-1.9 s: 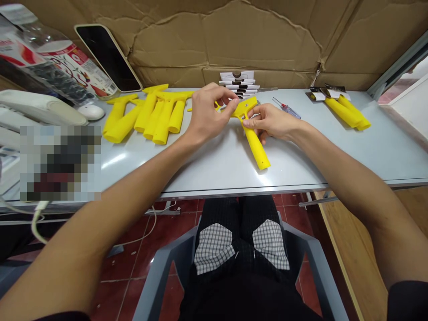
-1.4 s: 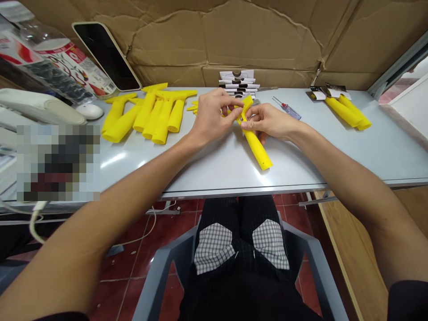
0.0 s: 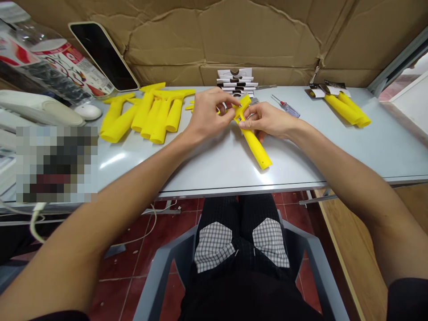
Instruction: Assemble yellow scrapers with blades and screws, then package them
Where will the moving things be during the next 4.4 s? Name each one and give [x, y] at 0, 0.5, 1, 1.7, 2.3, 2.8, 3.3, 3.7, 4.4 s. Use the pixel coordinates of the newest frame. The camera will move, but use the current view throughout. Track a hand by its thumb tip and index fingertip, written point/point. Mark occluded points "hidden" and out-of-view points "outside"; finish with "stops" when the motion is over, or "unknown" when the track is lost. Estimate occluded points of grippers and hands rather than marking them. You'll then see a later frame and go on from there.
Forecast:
yellow scraper: [251, 136] [250, 137] [250, 137] [250, 138] [234, 132] [232, 135] [219, 132] [228, 127] [221, 137]
left hand: [235, 111]/[239, 109] [242, 110]/[237, 110] [240, 110]/[235, 112] [242, 107]/[232, 107] [249, 111]/[246, 105] [251, 111]/[247, 101] [245, 102]/[238, 98] [245, 106]/[241, 105] [235, 118]/[233, 116]
right hand: [230, 128]/[243, 124] [232, 130]/[243, 126] [232, 132]/[243, 127] [231, 131]/[244, 126] [232, 123]/[242, 110] [233, 129]/[235, 117] [229, 129]/[235, 109] [238, 106]/[250, 109] [259, 109]/[259, 109]

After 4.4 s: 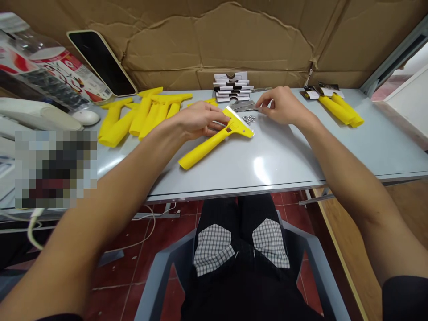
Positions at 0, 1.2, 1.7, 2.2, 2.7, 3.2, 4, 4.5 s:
yellow scraper: [218, 139] [244, 140] [237, 140] [237, 140] [237, 141] [236, 140] [236, 140] [244, 138]
left hand: [231, 121]/[230, 118] [243, 118]/[239, 120] [242, 116]/[239, 118] [243, 117]/[240, 119] [245, 117]/[239, 119] [243, 112]/[239, 115] [243, 115]/[237, 115] [235, 114]/[232, 110]
right hand: [255, 111]/[255, 111] [257, 96]/[261, 100] [238, 108]/[244, 108] [235, 114]/[242, 114] [233, 115]/[243, 114] [235, 117]/[245, 110] [250, 92]/[258, 97] [277, 114]/[277, 106]

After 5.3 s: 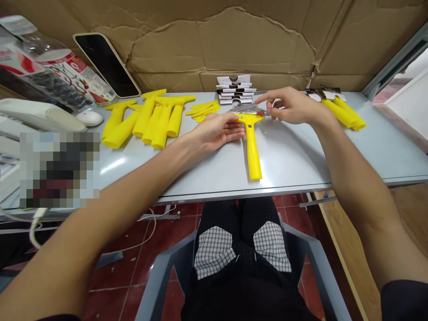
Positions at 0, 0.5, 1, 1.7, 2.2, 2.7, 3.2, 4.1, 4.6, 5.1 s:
yellow scraper: [251, 142] [252, 143] [252, 143] [251, 142] [248, 144] [249, 147] [249, 147] [243, 142] [243, 143] [240, 147]
small purple-handled screwdriver: [263, 113] [265, 106] [266, 107] [260, 107] [260, 108] [258, 111] [257, 112] [258, 114] [260, 116] [251, 105]
left hand: [239, 119]/[238, 118] [240, 118]/[239, 118] [241, 118]/[239, 118] [242, 121]/[241, 121] [241, 123]/[240, 122] [245, 124]/[241, 123] [245, 123]/[238, 118] [235, 119]/[229, 115] [237, 121]/[231, 117] [237, 126]/[234, 122]
right hand: [259, 117]/[257, 109] [260, 112]/[261, 107] [262, 112]/[260, 110] [254, 115]/[250, 115] [253, 116]/[251, 117] [246, 118]/[244, 115] [251, 121]/[245, 120] [255, 119]/[248, 117] [257, 121]/[249, 122] [257, 103]/[245, 103]

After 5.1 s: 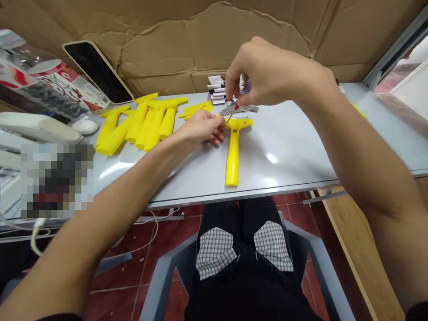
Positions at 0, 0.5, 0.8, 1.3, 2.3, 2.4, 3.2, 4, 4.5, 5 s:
small purple-handled screwdriver: [239, 103] [240, 92] [246, 93] [244, 95] [246, 98] [246, 97] [248, 99] stops
left hand: [230, 126]/[227, 122] [227, 116]/[224, 116] [228, 117]/[224, 116] [226, 119]/[225, 117] [228, 121]/[216, 111] stops
right hand: [246, 102]/[234, 102] [243, 88]/[237, 91] [243, 92]/[243, 92] [236, 94]/[235, 96] [246, 104]/[245, 98] [248, 103]/[247, 97] [249, 107]/[248, 91] [253, 101]/[252, 86] [236, 95]/[249, 93] [244, 101]/[249, 95]

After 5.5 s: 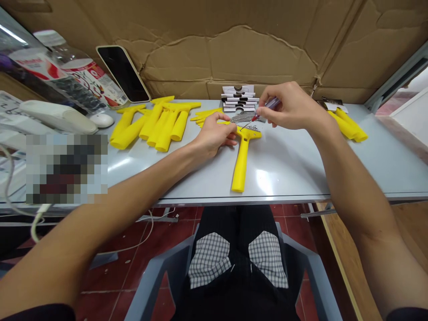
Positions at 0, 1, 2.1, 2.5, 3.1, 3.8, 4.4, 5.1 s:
yellow scraper: [243, 154] [237, 147] [239, 152] [238, 150] [237, 151] stops
left hand: [236, 131]/[228, 119] [230, 122]/[219, 111] [234, 128]/[227, 115] [234, 126]/[225, 112] stops
right hand: [256, 116]/[262, 113] [247, 111]/[261, 111] [249, 109]/[264, 108] [251, 109]/[265, 104] [250, 102]/[270, 107] [252, 106]/[268, 111] [255, 109]/[266, 109] [247, 106]/[264, 108]

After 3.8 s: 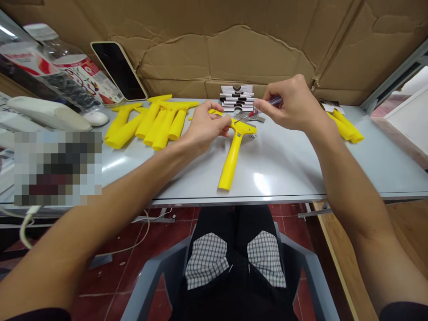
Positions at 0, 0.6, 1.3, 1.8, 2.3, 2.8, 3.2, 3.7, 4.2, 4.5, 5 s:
yellow scraper: [234, 150] [234, 151] [233, 151] [228, 150] [228, 149] [223, 151] [224, 143] [228, 135] [244, 134] [247, 125] [247, 124]
small purple-handled screwdriver: [259, 109] [260, 109] [259, 107] [259, 107] [258, 108] [258, 111] [257, 122] [285, 114] [287, 121] hidden hidden
left hand: [232, 123]/[221, 110] [234, 124]/[223, 111] [233, 123]/[223, 111] [234, 121]/[221, 110] [231, 122]/[219, 108] [231, 122]/[218, 107] [230, 111]/[212, 97] [225, 106]/[220, 108] [228, 113]/[224, 109] [227, 113]/[220, 107] [224, 88]/[219, 97]
right hand: [250, 105]/[267, 111] [254, 109]/[265, 109] [246, 106]/[263, 108] [255, 107]/[265, 106] [253, 112]/[263, 109] [252, 114]/[261, 114] [260, 131]/[245, 127] [283, 118]/[279, 115] [278, 116]/[280, 115] [239, 114]/[258, 121] [237, 123]/[246, 123]

